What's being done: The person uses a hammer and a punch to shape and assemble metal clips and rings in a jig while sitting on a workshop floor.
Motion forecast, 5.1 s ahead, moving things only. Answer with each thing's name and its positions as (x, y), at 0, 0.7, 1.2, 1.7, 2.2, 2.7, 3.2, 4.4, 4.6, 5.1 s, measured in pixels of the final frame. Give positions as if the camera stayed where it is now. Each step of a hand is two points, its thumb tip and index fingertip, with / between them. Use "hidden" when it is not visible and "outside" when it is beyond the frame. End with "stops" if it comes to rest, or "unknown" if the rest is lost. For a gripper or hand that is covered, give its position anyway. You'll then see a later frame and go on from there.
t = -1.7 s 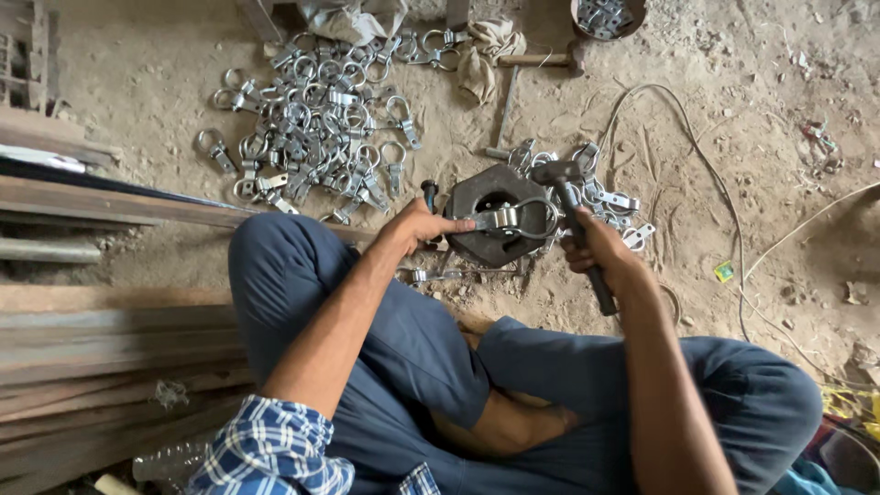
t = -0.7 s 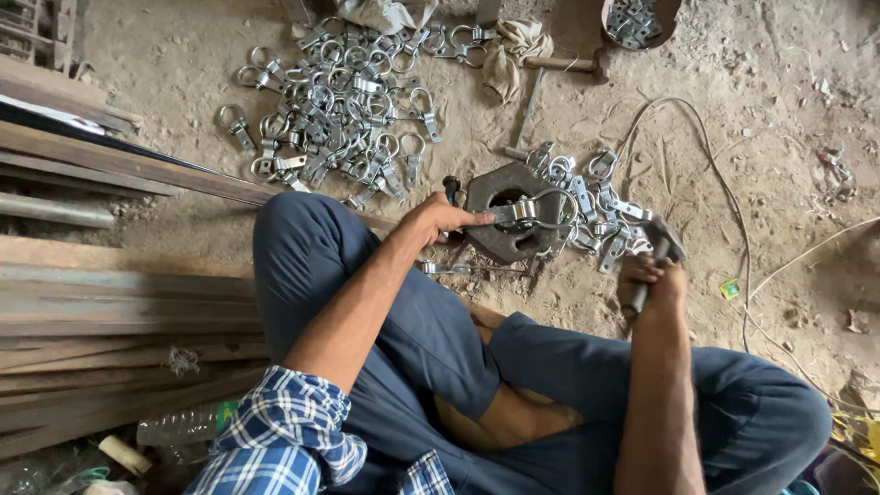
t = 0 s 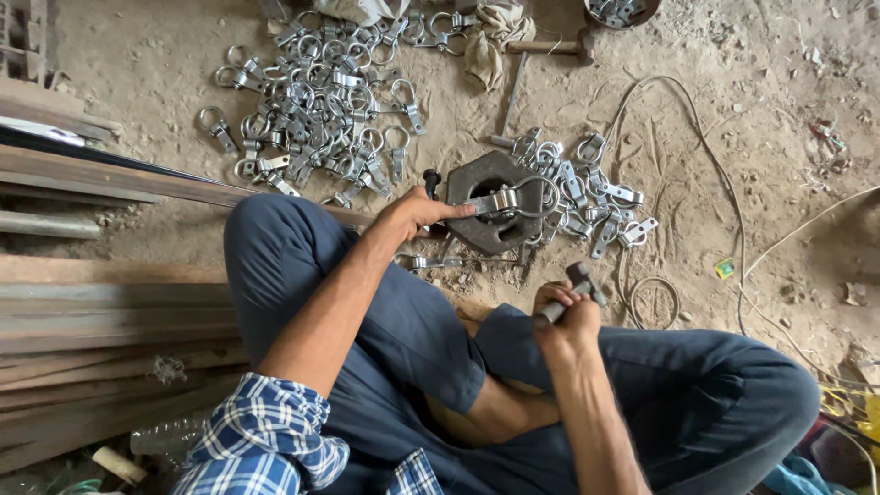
metal-handled hammer: (568, 296) (590, 294) (591, 287) (587, 288) (591, 273) (587, 276) (602, 271) (586, 274) stops
bolt-shaped steel punch: (432, 186) (441, 175) (437, 173) (433, 171) (438, 172) (432, 172) (414, 193) (444, 181) (449, 176) (472, 223)
silver metal clip with ring: (507, 201) (509, 197) (508, 196) (506, 199) (506, 199) (506, 199) (485, 205) (486, 206) (483, 205) (492, 226)
left hand: (471, 212)/(446, 208) (475, 215)/(452, 194) (472, 213)/(449, 187) (471, 213)/(444, 187) (472, 211)/(443, 187) (474, 211)/(442, 188) (460, 206)/(433, 200) (471, 211)/(455, 198) (469, 206)/(452, 196) (477, 245)/(475, 242)
right hand: (584, 280)/(582, 288) (592, 283)/(603, 290) (593, 271)/(605, 278) (592, 280)/(602, 283) (596, 265)/(589, 259) (606, 256)/(585, 260) (613, 262)/(595, 248) (593, 263)/(575, 254) stops

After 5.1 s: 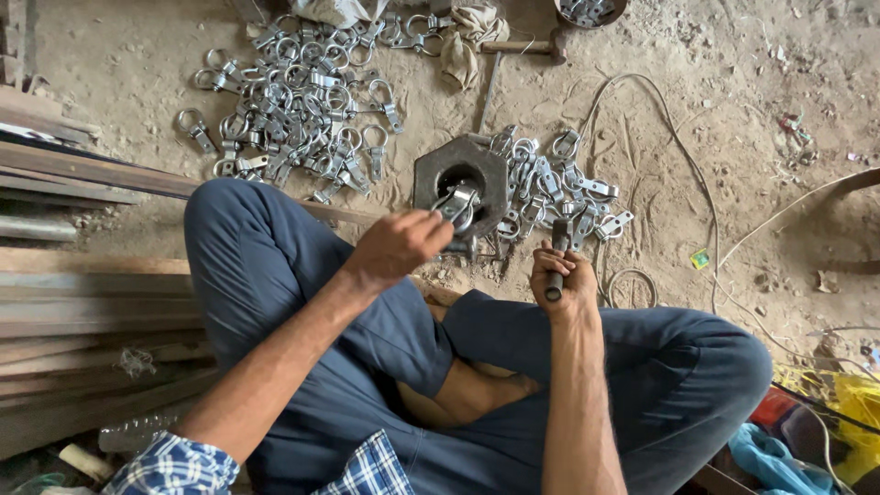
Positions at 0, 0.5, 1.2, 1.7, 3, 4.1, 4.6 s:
metal-handled hammer: (558, 257) (560, 258) (560, 255) (560, 258) (401, 155) (379, 87) (439, 95)
bolt-shaped steel punch: (436, 206) (460, 256) (365, 177) (372, 188) (372, 203) stops
silver metal clip with ring: (455, 208) (463, 210) (471, 199) (467, 201) (466, 201) (468, 203) (468, 209)
left hand: (442, 227)/(439, 223) (447, 232)/(447, 231) (406, 188)/(383, 191) (413, 198)/(396, 200) (416, 206)/(392, 209) stops
right hand: (565, 246)/(552, 240) (569, 246)/(555, 240) (565, 245)/(559, 241) (567, 247)/(556, 246) (416, 166)/(406, 161) (427, 96)/(396, 90) (479, 116)/(439, 93)

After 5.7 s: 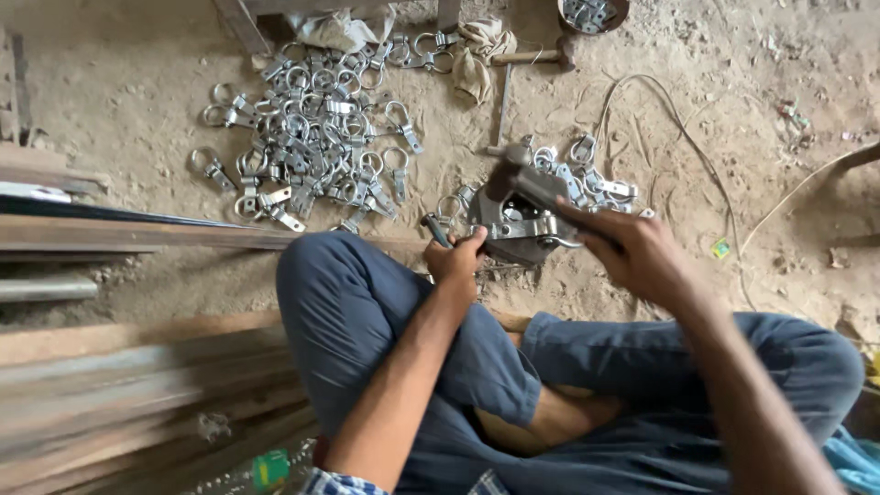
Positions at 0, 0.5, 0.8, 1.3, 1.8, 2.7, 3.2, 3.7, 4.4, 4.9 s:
metal-handled hammer: (547, 201) (592, 265) (595, 266) (594, 266) (587, 252) (599, 256) (603, 255) (599, 253) stops
bolt-shaped steel punch: (437, 231) (426, 202) (474, 219) (500, 231) (504, 216) (503, 219) (509, 218) (491, 214) (533, 220) (512, 216)
silver metal clip with ring: (543, 227) (542, 226) (542, 226) (547, 229) (545, 211) (549, 207) (551, 207) (539, 205) (550, 207) (547, 206)
left hand: (482, 230)/(456, 238) (445, 202)/(445, 212) (499, 225)/(490, 218) (513, 238)/(503, 227) (519, 225)/(509, 215) (501, 244)/(504, 214) (504, 249)/(502, 210) (490, 238)/(488, 229) (533, 229)/(516, 216) (522, 224)/(504, 216)
right hand: (577, 239)/(563, 209) (620, 299)/(604, 266) (621, 302)/(605, 265) (622, 300)/(604, 264) (615, 291)/(602, 253) (618, 290)/(612, 252) stops

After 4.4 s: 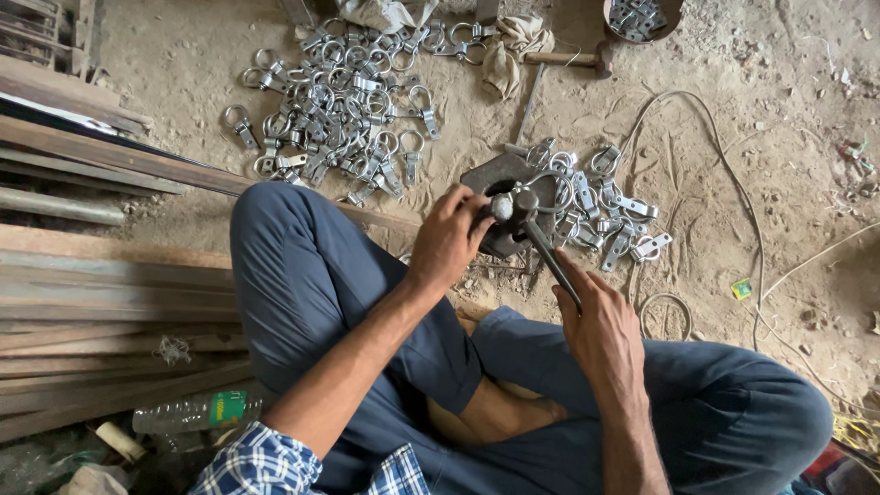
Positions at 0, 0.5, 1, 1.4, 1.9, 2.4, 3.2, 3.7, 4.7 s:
bolt-shaped steel punch: (496, 210) (475, 203) (442, 180) (416, 190) (415, 198) (413, 193) (430, 189) (429, 189) (418, 190)
left hand: (494, 219)/(482, 204) (482, 211)/(469, 202) (460, 193)/(453, 191) (439, 204)/(429, 206) (448, 213)/(430, 212) (450, 202)/(433, 209) (467, 201)/(442, 206) (467, 202)/(440, 207) (441, 191)/(433, 208)
right hand: (559, 289)/(563, 251) (557, 287)/(569, 254) (558, 287)/(570, 261) (556, 285)/(568, 258) (565, 295)/(574, 267) stops

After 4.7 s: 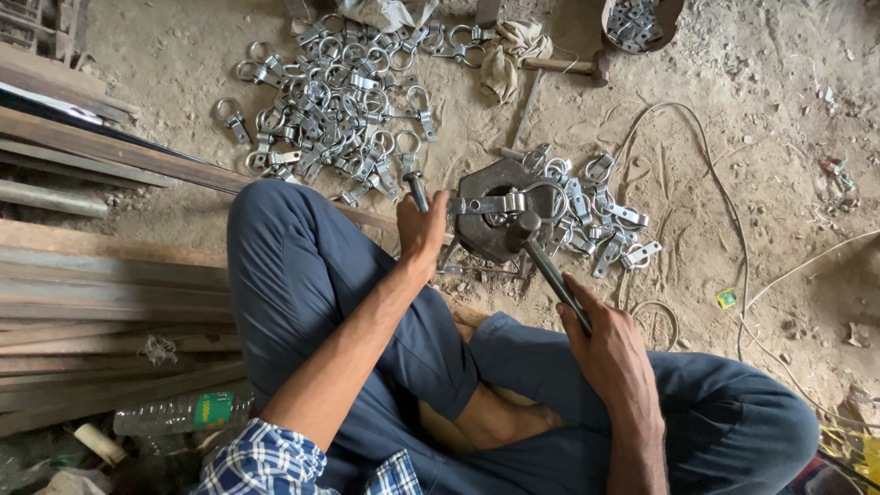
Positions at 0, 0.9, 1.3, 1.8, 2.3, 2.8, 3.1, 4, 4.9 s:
metal-handled hammer: (546, 267) (548, 268) (548, 267) (547, 268) (548, 268) (562, 287) (540, 267) (547, 271) (542, 260)
bolt-shaped steel punch: (418, 193) (434, 175) (468, 186) (471, 190) (442, 192) (453, 211) (444, 208) (449, 205) (467, 194)
left hand: (441, 195)/(432, 211) (444, 185)/(439, 186) (476, 200)/(465, 189) (477, 203)/(464, 191) (457, 205)/(454, 195) (470, 216)/(459, 205) (456, 219)/(454, 206) (469, 211)/(445, 222) (476, 204)/(467, 198)
right hand: (561, 308)/(570, 274) (562, 309)/(569, 275) (562, 309)/(570, 278) (561, 309)/(569, 277) (562, 308)/(570, 277) (566, 314)/(572, 285) (552, 311)/(560, 283) (555, 310)/(561, 283) (564, 298)/(566, 299)

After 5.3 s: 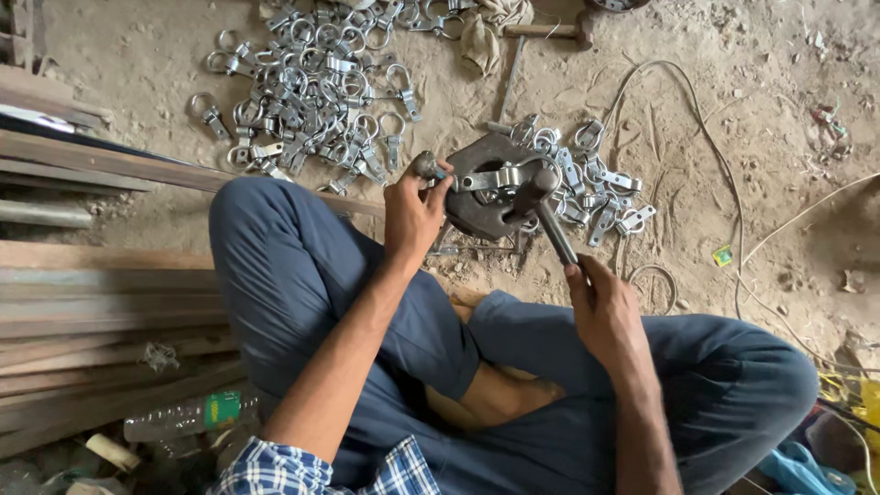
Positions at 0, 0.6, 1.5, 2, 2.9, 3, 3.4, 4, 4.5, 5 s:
metal-handled hammer: (553, 227) (530, 244) (526, 225) (522, 242) stops
bolt-shaped steel punch: (432, 169) (448, 174) (456, 173) (463, 181) (434, 167) stops
left hand: (450, 177)/(446, 168) (461, 180)/(453, 172) (465, 187)/(455, 181) (463, 192)/(459, 169) (451, 176)/(446, 166) stops
right hand: (572, 269)/(574, 266) (551, 274)/(555, 284) (545, 278)/(535, 306) (538, 284)/(528, 304) stops

